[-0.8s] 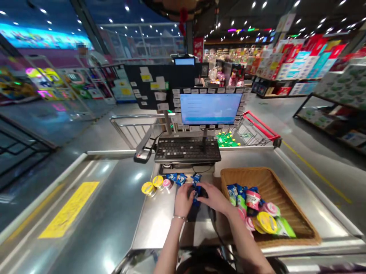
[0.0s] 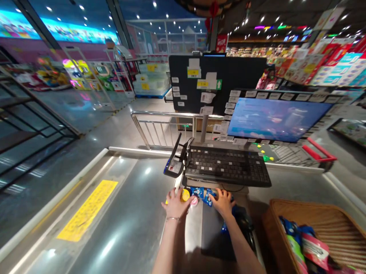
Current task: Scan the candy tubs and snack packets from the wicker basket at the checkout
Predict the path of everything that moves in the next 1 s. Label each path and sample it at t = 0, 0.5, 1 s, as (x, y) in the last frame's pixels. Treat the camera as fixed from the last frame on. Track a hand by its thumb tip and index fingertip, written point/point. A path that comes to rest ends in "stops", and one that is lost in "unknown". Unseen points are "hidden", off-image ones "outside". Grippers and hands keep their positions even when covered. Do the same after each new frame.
yellow-lidded candy tub: (169, 200) (171, 200) (178, 213)
yellow-lidded candy tub: (185, 196) (186, 198) (193, 219)
pink-lidded candy tub: (194, 201) (193, 205) (197, 231)
bunch of blue snack packets: (205, 195) (197, 193) (205, 204)
left hand: (191, 197)/(183, 189) (195, 205)/(188, 192) (200, 243)/(198, 211)
right hand: (211, 195)/(217, 190) (198, 199)/(196, 187) (203, 211)/(199, 200)

